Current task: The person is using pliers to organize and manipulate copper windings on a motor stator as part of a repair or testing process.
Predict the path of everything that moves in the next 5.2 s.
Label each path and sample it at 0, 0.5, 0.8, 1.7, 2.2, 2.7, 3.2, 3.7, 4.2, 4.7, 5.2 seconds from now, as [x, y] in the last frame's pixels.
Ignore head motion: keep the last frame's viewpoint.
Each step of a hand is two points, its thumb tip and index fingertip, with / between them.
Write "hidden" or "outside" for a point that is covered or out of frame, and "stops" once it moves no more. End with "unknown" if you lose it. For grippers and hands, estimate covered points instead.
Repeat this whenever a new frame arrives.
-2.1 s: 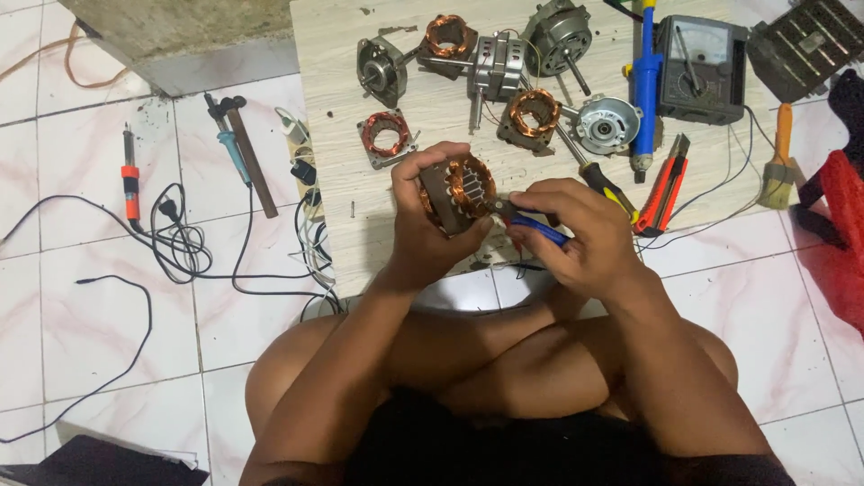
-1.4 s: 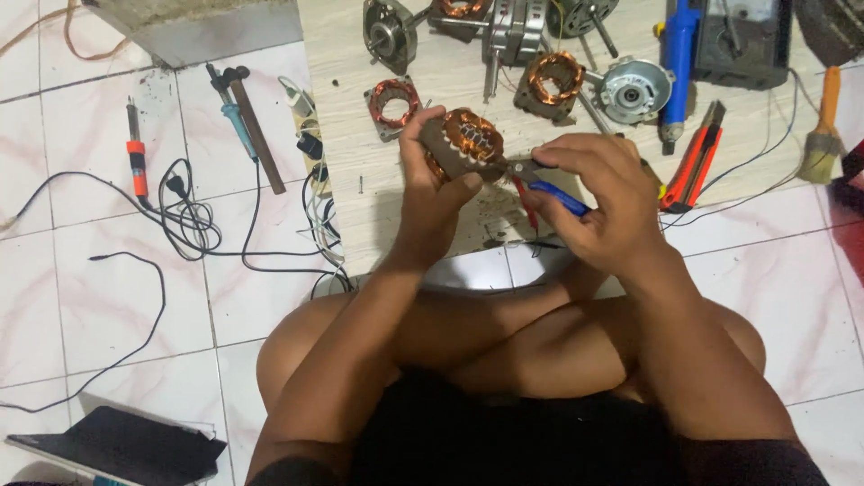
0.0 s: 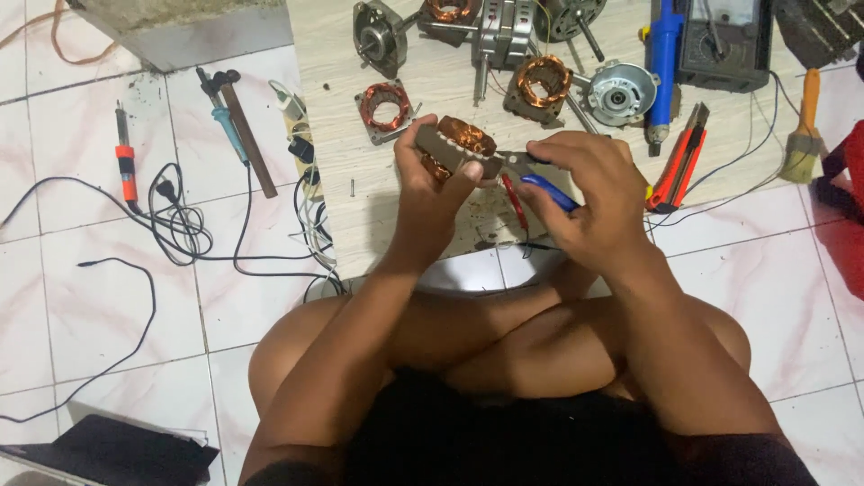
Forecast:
copper-wound motor stator: [456, 150] [460, 156] [462, 157] [455, 156] [438, 157] [433, 164] [443, 162] [437, 160] [425, 158] [432, 163] [432, 164]
blue-handled cutting pliers: [540, 178] [539, 178] [539, 179] [552, 191] [523, 197] [503, 198] [506, 198] [520, 193] [508, 204] [494, 214] [499, 216]
left hand: [476, 165]/[432, 118] [492, 178]/[440, 127] [492, 177]/[440, 130] [387, 133]/[439, 101] [383, 153]/[435, 111] [395, 169]/[438, 113] [422, 181]/[453, 121] [406, 174]/[444, 118] [362, 172]/[426, 112] [382, 186]/[436, 122] [389, 191]/[438, 124]
right hand: [523, 179]/[535, 148] [514, 182]/[529, 146] [515, 181]/[527, 145] [530, 192]/[539, 154] [505, 215]/[495, 191] [488, 210]/[485, 169] [493, 209]/[492, 160] [504, 206]/[514, 159] [492, 216]/[486, 194] [481, 220]/[476, 191] [481, 224]/[479, 196]

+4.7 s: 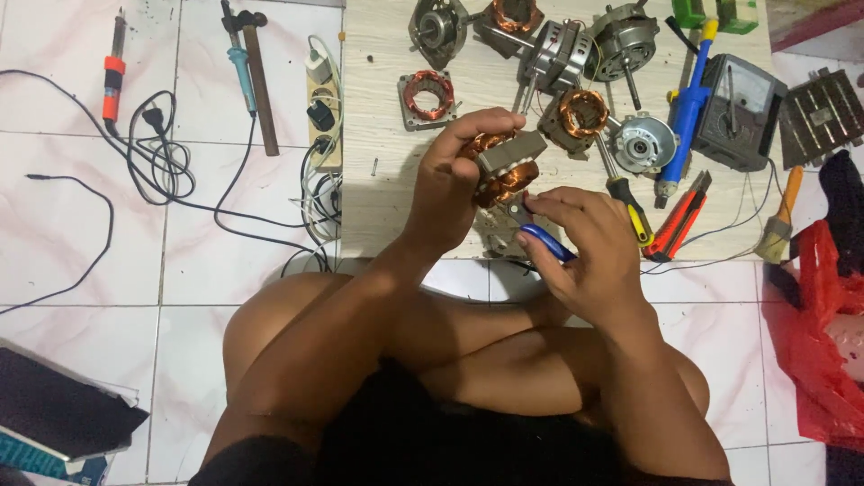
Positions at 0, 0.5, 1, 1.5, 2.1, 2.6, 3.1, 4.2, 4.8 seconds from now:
blue-handled cutting pliers: [539, 228] [540, 231] [541, 232] [548, 223] [537, 227] [543, 227] [532, 228] [538, 225] [578, 209]
left hand: [455, 175]/[509, 123] [462, 182]/[511, 126] [466, 181]/[512, 127] [440, 162]/[499, 113] [446, 165]/[503, 116] [440, 157]/[495, 113] [444, 162]/[502, 118] [458, 173]/[514, 124] [456, 128]/[490, 109]
right hand: [521, 232]/[528, 202] [519, 235]/[524, 207] [519, 236]/[520, 217] [523, 229]/[530, 204] [518, 229]/[525, 203] [522, 227]/[530, 201] [512, 230]/[519, 204] [519, 226]/[524, 203] [557, 210]/[566, 189]

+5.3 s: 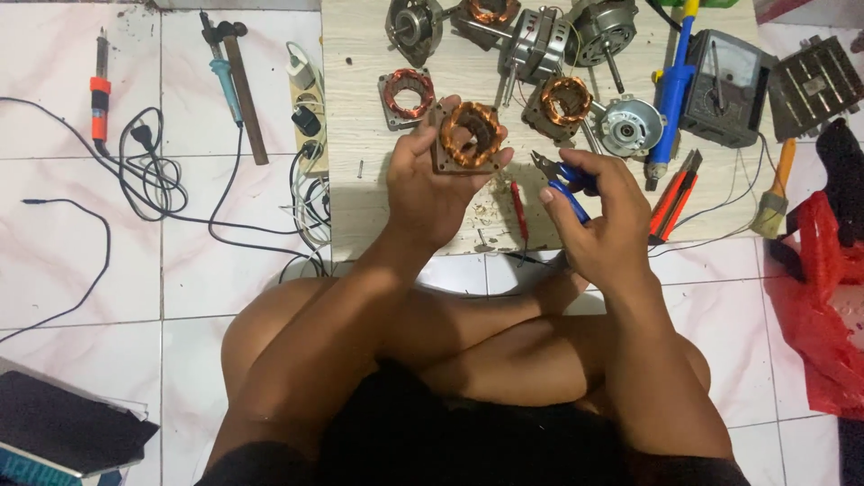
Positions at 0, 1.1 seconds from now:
copper-wound motor stator: [468, 138] [488, 155]
blue-handled cutting pliers: [564, 184] [541, 195]
left hand: [432, 121]/[454, 96] [450, 138]/[492, 125]
right hand: [546, 188]/[562, 153] [541, 217]/[546, 179]

